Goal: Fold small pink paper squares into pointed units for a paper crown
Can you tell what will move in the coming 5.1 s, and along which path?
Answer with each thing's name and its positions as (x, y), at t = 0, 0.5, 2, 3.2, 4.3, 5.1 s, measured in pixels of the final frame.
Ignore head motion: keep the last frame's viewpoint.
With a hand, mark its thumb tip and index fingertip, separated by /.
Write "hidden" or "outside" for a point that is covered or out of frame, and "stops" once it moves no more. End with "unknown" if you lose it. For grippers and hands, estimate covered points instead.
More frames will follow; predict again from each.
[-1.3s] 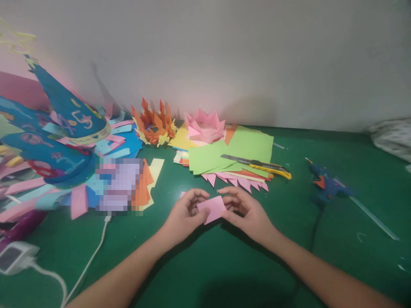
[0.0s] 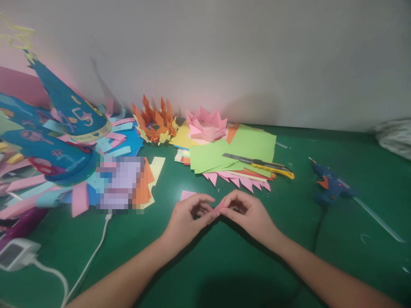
left hand: (231, 216)/(227, 207) (231, 218)/(222, 214) (231, 223)/(231, 228) (224, 224)/(227, 222) (217, 213)/(222, 216) (229, 223)/(233, 221)
right hand: (234, 211)/(237, 212) (235, 207)/(240, 207) (234, 206)/(235, 199) (240, 211)/(242, 212) (237, 218)/(220, 215) (239, 214)/(233, 222)

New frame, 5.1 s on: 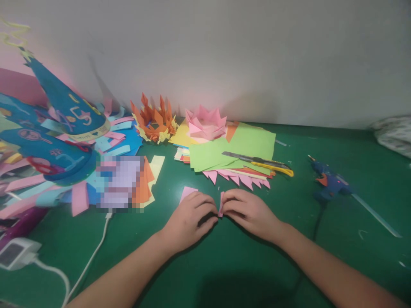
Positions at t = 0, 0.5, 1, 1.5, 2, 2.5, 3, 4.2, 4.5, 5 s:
small pink paper square: (222, 204) (219, 205) (217, 203) (217, 202) (217, 202) (217, 201) (219, 202) (221, 210) (222, 212) (223, 213)
left hand: (229, 221)/(233, 219) (226, 215)/(231, 215) (225, 213)/(228, 214) (225, 219)/(228, 221) stops
right hand: (239, 212)/(234, 219) (238, 213)/(232, 219) (233, 217)/(233, 219) (232, 214)/(235, 217) (232, 210)/(236, 215) (234, 210)/(234, 213) (240, 218)/(230, 219) (237, 209)/(227, 202) (240, 210)/(228, 202) (235, 205)/(229, 202)

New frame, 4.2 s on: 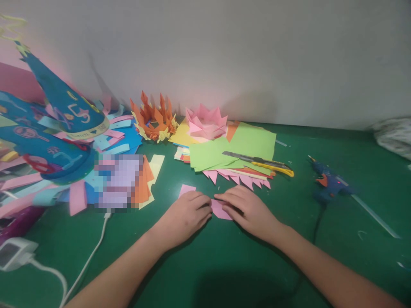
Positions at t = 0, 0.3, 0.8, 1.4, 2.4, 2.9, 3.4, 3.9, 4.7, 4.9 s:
left hand: (225, 217)/(226, 217) (225, 219)/(229, 218) (225, 219)/(231, 220) stops
right hand: (237, 209)/(227, 202) (240, 210)/(228, 202) (236, 205)/(229, 202) (235, 204)/(228, 201) (235, 204)/(231, 206) (235, 207)/(231, 210) (239, 209)/(233, 211) (235, 208)/(232, 206) (237, 207)/(237, 210) (234, 206)/(236, 212)

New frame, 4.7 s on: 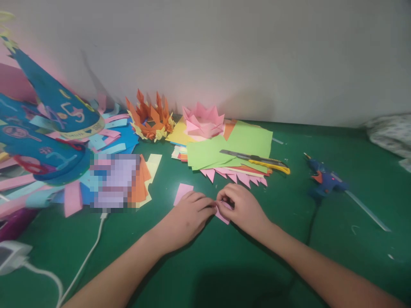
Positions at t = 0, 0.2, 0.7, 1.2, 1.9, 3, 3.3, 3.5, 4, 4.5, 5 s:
right hand: (234, 205)/(234, 209) (232, 205)/(234, 210) (232, 207)/(231, 211) (233, 210)/(232, 213) (233, 206)/(233, 211) (235, 212)/(235, 216) (235, 212)/(235, 216) (239, 213)/(237, 216) (234, 223)/(232, 214) (236, 221)/(228, 215) (235, 217)/(230, 219)

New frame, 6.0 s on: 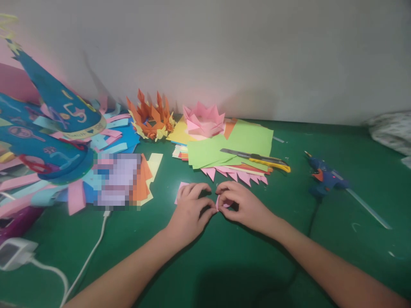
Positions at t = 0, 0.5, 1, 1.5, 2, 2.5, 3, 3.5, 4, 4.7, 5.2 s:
left hand: (228, 210)/(228, 213) (228, 211)/(228, 214) (228, 211)/(228, 214) (228, 213)/(229, 219) (229, 219)/(233, 222) (231, 227)/(238, 224) (234, 229)/(243, 221) (231, 226)/(241, 221) (232, 228)/(243, 220) (230, 229)/(243, 219) (229, 227)/(241, 219)
right hand: (236, 209)/(232, 212) (234, 207)/(233, 212) (234, 208)/(233, 213) (233, 208)/(232, 211) (235, 206)/(233, 210) (247, 199)/(236, 205) (243, 197)/(235, 198) (236, 199)/(237, 203) (235, 199)/(239, 205) (235, 202)/(232, 205) (237, 203)/(230, 205)

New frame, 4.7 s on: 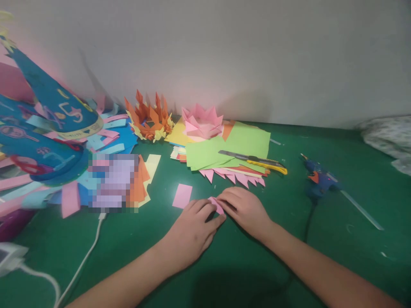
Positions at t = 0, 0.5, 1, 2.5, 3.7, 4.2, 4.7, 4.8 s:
left hand: (228, 231)/(241, 221) (227, 229)/(238, 221) (227, 229)/(240, 222) (227, 229)/(238, 220) (226, 229)/(238, 220) (227, 229)/(238, 221) (229, 228)/(238, 215) (222, 221)/(233, 215)
right hand: (233, 204)/(230, 207) (235, 205)/(228, 207) (231, 199)/(232, 205) (236, 207)/(228, 207) (235, 210)/(228, 208) (238, 207)/(230, 208) (238, 211)/(232, 208) (236, 211)/(232, 207)

